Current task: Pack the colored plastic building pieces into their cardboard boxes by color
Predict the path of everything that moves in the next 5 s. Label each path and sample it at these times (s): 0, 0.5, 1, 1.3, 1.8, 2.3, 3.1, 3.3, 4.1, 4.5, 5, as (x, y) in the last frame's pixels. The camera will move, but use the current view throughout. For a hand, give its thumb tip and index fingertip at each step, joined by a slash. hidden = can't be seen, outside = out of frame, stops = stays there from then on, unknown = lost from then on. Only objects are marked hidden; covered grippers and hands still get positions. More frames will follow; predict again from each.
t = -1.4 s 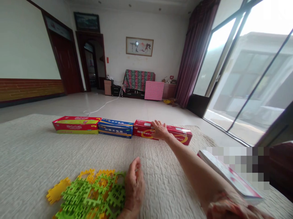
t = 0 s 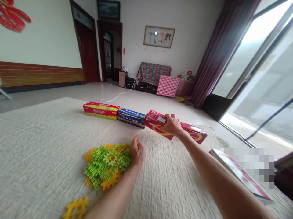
red cardboard box with white label: (159, 125) (153, 150) (151, 152) (151, 152) (151, 151) (151, 154) (151, 164) (151, 162) (151, 164) (153, 163) (154, 163)
left hand: (138, 143)/(138, 136) (133, 138)/(135, 133) (121, 202)/(131, 197) (121, 188)/(129, 186) (131, 161)/(137, 151) (132, 157)/(133, 145) (134, 155)/(133, 143) (134, 155)/(133, 143) (134, 155)/(133, 143) (133, 156)/(134, 145) (134, 159)/(136, 148)
right hand: (160, 127)/(164, 118) (155, 151)/(161, 140) (153, 154)/(159, 143) (153, 154)/(158, 143) (157, 157)/(160, 144) (158, 161)/(160, 146) (165, 172)/(161, 157) (167, 170)/(161, 161) (166, 164)/(163, 159) (178, 148)/(183, 146) (178, 149)/(180, 145)

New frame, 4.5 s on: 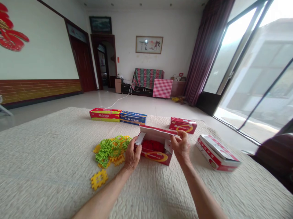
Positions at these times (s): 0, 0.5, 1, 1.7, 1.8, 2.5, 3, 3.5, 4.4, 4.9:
red cardboard box with white label: (155, 148) (156, 148) (156, 150) (150, 148) (150, 148) (148, 143) (126, 124) (113, 124) (116, 115) (143, 132)
bunch of red building pieces: (153, 146) (153, 146) (153, 146) (153, 146) (153, 146) (147, 142) (125, 127) (113, 129) (107, 138) (107, 138)
left hand: (139, 145)/(138, 137) (139, 147)/(140, 138) (136, 141)/(137, 134) (129, 138)/(132, 138) (129, 139)/(133, 138) (130, 137)/(136, 126) (111, 128)/(111, 115) (98, 129)/(98, 119) (101, 120)/(102, 110) (123, 135)/(125, 124)
right hand: (172, 134)/(176, 133) (172, 135)/(174, 133) (171, 142)/(168, 134) (169, 142)/(169, 140) (169, 142)/(168, 141) (166, 143)/(163, 131) (141, 132)/(141, 119) (128, 132)/(126, 122) (130, 123)/(128, 111) (156, 144)/(160, 128)

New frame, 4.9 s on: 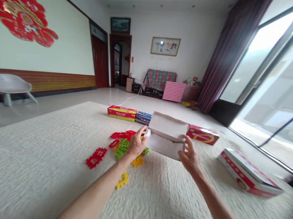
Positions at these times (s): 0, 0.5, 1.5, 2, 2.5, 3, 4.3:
red cardboard box with white label: (166, 137) (179, 163) (179, 162) (182, 164) (182, 164) (182, 169) (182, 168)
left hand: (145, 137)/(147, 126) (157, 145)/(154, 137) (161, 153)/(159, 144) (161, 157)/(159, 147) (164, 157)/(161, 146) (164, 154)/(165, 148) (161, 152)/(161, 147)
right hand: (180, 152)/(183, 135) (212, 164)/(218, 156) (203, 167)/(201, 156) (207, 172)/(204, 160) (204, 167)/(202, 151) (206, 171)/(202, 162) (202, 176)/(200, 168)

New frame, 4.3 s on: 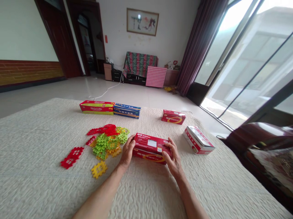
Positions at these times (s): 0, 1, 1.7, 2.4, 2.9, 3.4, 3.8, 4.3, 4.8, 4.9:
red cardboard box with white label: (151, 148) (154, 127) (151, 117) (151, 115) stops
left hand: (133, 140)/(136, 135) (143, 124)/(141, 122) (141, 120)/(139, 119) (141, 123)/(143, 119) (140, 123)/(141, 118) (140, 123)/(141, 118) (139, 123)/(140, 118) (142, 138)/(144, 137) (121, 158)/(122, 155) (115, 153)/(117, 153)
right hand: (164, 151)/(164, 145) (163, 132)/(165, 128) (160, 124)/(162, 121) (159, 126)/(158, 122) (158, 126)/(156, 122) (157, 127)/(156, 122) (157, 127)/(157, 122) (150, 135)/(148, 133) (134, 148)/(131, 141) (132, 148)/(130, 141)

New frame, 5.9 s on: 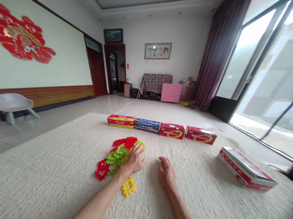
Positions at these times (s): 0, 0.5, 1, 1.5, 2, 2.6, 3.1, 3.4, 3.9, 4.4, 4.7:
blue cardboard box: (147, 125) (147, 125) (147, 125) (147, 125) (147, 125) (147, 125) (148, 125) (148, 126) (148, 131) (157, 162) (159, 164)
yellow square building piece: (129, 187) (127, 194) (129, 178) (130, 165) hidden hidden hidden hidden hidden hidden hidden
left hand: (144, 160)/(147, 152) (141, 178)/(144, 173) unknown
right hand: (163, 163)/(158, 159) (162, 163)/(157, 159) (162, 163)/(157, 159) (161, 163)/(157, 160) (160, 164)/(156, 162) (159, 155)/(156, 156) (154, 131)/(151, 126) (152, 129)/(150, 128) (156, 134)/(154, 134) (170, 171)/(168, 172) (171, 167)/(168, 167)

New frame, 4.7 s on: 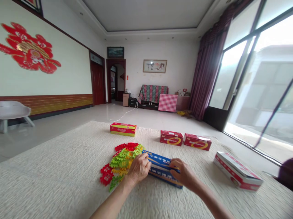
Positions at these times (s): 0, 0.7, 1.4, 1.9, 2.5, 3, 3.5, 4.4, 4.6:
left hand: (149, 161)/(150, 165) (147, 162)/(148, 166) (144, 164)/(145, 147) (146, 163)/(150, 158) (139, 154)/(143, 149) (137, 154)/(140, 150) (141, 154)/(140, 153) (142, 152)/(145, 150) (137, 155)/(140, 152)
right hand: (172, 170)/(170, 169) (172, 172)/(166, 162) (175, 156)/(176, 154) (181, 153)/(180, 153) (176, 163)/(182, 147) (186, 164)/(187, 165) (182, 165)/(181, 166) (179, 161)/(179, 168) (179, 162)/(179, 171)

